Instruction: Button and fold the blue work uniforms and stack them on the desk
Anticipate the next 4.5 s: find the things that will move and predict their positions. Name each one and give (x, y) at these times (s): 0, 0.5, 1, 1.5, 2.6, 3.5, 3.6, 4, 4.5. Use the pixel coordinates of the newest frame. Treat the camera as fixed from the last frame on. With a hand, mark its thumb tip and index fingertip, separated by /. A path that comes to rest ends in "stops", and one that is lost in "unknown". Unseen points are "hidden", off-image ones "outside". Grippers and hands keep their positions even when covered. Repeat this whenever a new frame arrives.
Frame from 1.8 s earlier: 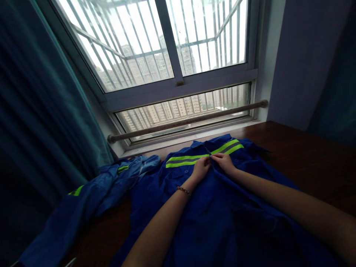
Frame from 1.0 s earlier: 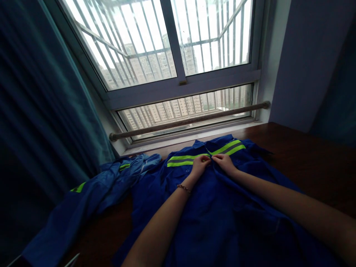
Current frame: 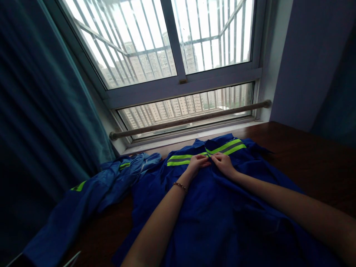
dark blue work shirt with reflective stripes: (218, 197) (218, 197) (218, 197) (218, 197) (218, 196) (216, 193) (215, 191) (214, 191) (212, 187)
left hand: (209, 158)/(208, 159) (210, 158)/(205, 161) (210, 157)/(205, 159) (210, 160)/(206, 157) (212, 162)/(209, 159) (208, 155)/(207, 160) (206, 153)/(205, 157) (203, 151)/(204, 155) (205, 151)/(205, 155)
right hand: (212, 156)/(210, 161) (209, 162)/(207, 165) (210, 160)/(209, 160) (212, 160)/(211, 159) (212, 157)/(213, 159) (210, 166)/(211, 169) (208, 163)/(209, 166) (208, 164)/(207, 163) (211, 164)/(210, 166)

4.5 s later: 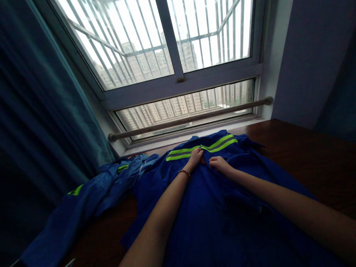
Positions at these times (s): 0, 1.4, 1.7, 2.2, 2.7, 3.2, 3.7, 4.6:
left hand: (204, 151)/(204, 155) (212, 176)/(210, 171) (212, 173)/(207, 172) (205, 168)/(203, 164) (206, 172)/(205, 172) (209, 170)/(211, 171) (209, 169)/(208, 170) (206, 169)/(203, 169)
right hand: (211, 165)/(210, 167) (215, 161)/(215, 166) (216, 167)/(211, 166) (211, 163)/(206, 160) (209, 168)/(208, 169) (211, 171)/(212, 173) (211, 171)/(213, 174) (208, 170)/(209, 168)

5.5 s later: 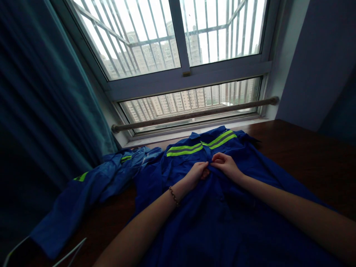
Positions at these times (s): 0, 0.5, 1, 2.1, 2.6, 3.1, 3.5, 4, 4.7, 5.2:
left hand: (210, 161)/(208, 170) (210, 163)/(208, 167) (212, 162)/(209, 170) (201, 156)/(198, 150) (199, 152)/(197, 151) (220, 180)/(221, 178) (213, 176)/(215, 160) (214, 177)/(216, 167) (216, 179)/(210, 166) (216, 175)/(210, 168)
right hand: (212, 164)/(214, 161) (211, 165)/(213, 160) (212, 162)/(214, 163) (210, 155)/(213, 157) (254, 205)/(257, 203) outside (209, 171)/(214, 160) (218, 182)/(216, 171) (215, 180)/(216, 171) (217, 174)/(218, 168)

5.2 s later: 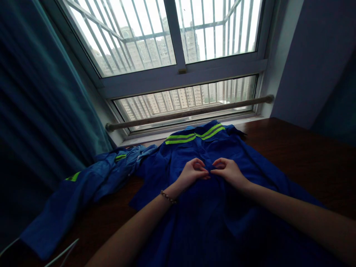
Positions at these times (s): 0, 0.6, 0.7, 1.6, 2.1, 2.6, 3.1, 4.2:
left hand: (210, 173)/(204, 166) (211, 176)/(206, 168) (210, 174)/(205, 167) (210, 171)/(204, 165) (210, 170)/(204, 166) (210, 170)/(206, 168) (210, 170)/(206, 169) (200, 164)/(201, 156)
right hand: (211, 171)/(213, 165) (213, 173)/(210, 170) (213, 173)/(209, 171) (212, 173)/(209, 171) (211, 173)/(209, 173) (210, 169)/(215, 166) (209, 170)/(214, 168) (207, 155)/(209, 158)

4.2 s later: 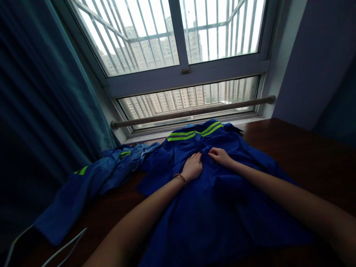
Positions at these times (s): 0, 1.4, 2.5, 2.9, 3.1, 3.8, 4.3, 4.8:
left hand: (201, 162)/(203, 154) (209, 191)/(218, 180) (205, 190)/(214, 183) (206, 189)/(209, 181) (207, 190)/(207, 182) (208, 187)/(203, 178) (206, 188)/(203, 177) (206, 183)/(203, 176)
right hand: (208, 154)/(210, 156) (237, 204)/(231, 196) (235, 228)/(236, 210) (218, 194)/(216, 188) (215, 192)/(218, 189) (206, 177)/(207, 185) (209, 182)/(205, 185) (209, 184)/(206, 186)

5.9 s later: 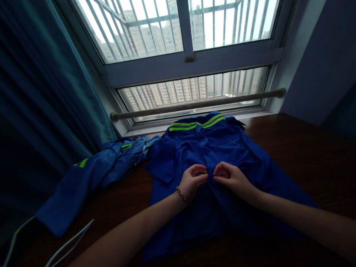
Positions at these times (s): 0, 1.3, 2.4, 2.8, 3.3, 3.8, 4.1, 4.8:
left hand: (212, 176)/(205, 170) (212, 176)/(207, 171) (201, 175)/(200, 159) (212, 195)/(211, 199) (227, 217)/(234, 203) (217, 229)/(220, 210) (219, 220)/(216, 216) (222, 194)/(214, 189)
right hand: (214, 178)/(215, 175) (216, 178)/(217, 176) (233, 211)/(218, 193) (228, 194)/(224, 190) (222, 168)/(226, 171) (225, 161)/(226, 163) (228, 165)/(226, 164) (223, 179)/(220, 180)

